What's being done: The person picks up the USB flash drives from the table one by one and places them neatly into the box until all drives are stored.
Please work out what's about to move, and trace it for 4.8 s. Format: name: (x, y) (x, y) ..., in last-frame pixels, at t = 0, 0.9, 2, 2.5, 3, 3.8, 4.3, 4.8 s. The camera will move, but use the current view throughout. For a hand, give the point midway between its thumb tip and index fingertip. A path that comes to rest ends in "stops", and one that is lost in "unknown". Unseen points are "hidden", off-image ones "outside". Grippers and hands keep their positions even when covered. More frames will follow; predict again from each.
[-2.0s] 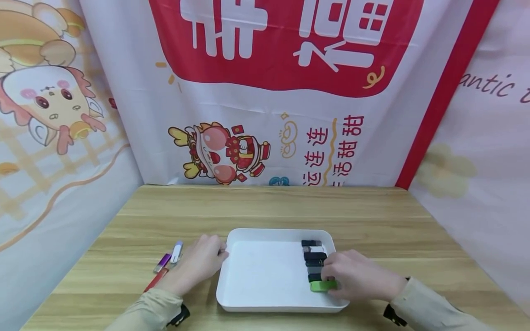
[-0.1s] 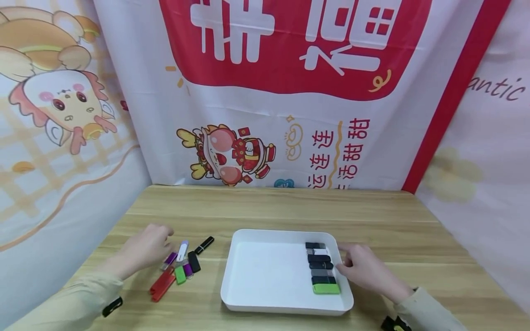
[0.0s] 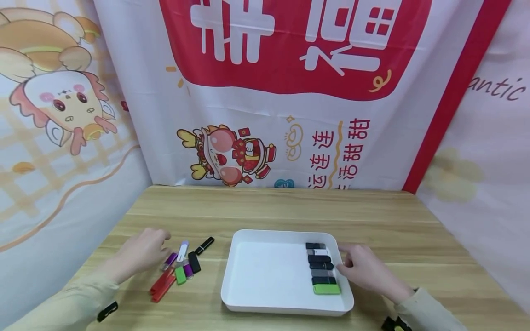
purple USB flash drive with clear cap: (169, 261) (169, 261) (171, 258) (171, 258) (172, 257) (228, 229) (243, 235) (247, 238)
left hand: (167, 245) (172, 261) (167, 259) (171, 260) (173, 259) (228, 232) (243, 240) (247, 242)

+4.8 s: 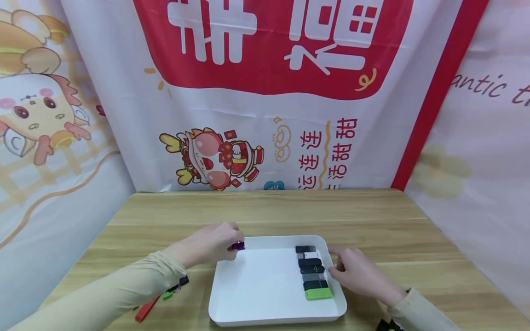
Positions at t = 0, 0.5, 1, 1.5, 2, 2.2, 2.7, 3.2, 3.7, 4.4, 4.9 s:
left hand: (235, 250) (235, 255) (233, 254) (235, 251) (210, 226) (197, 234) (188, 247) (184, 249) (186, 247) (190, 248) (189, 250)

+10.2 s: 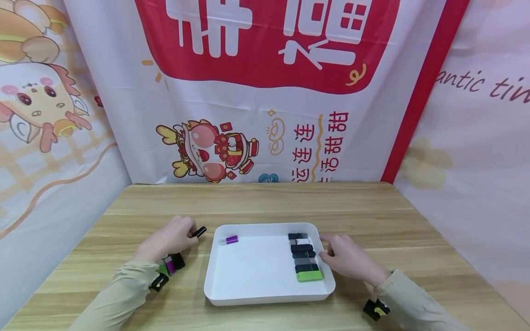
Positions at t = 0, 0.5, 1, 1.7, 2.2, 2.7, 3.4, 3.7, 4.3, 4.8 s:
slim glossy black USB flash drive: (196, 234) (199, 224) (211, 220) (231, 229) (232, 240) (230, 243) stops
left hand: (191, 239) (196, 228) (209, 223) (230, 232) (228, 243) (226, 245) (222, 245) (226, 242) (215, 232) (180, 234)

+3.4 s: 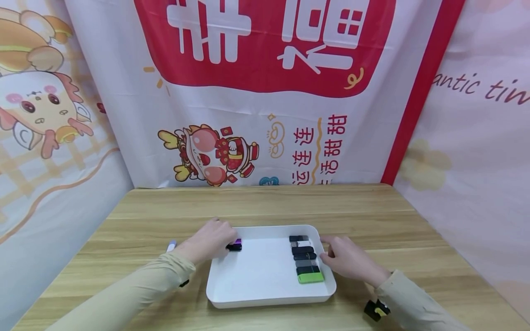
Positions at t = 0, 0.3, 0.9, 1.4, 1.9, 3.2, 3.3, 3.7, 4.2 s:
left hand: (224, 247) (227, 245) (217, 234) (182, 237) (164, 245) (165, 252) stops

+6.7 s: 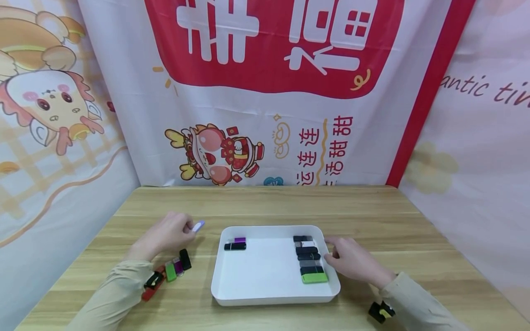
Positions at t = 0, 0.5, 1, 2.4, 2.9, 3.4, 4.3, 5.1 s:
white and lavender USB flash drive: (196, 228) (199, 226) (206, 223) (229, 232) (237, 245) (236, 251) stops
left hand: (187, 235) (192, 232) (199, 229) (222, 237) (229, 249) (228, 254) (224, 252) (189, 241)

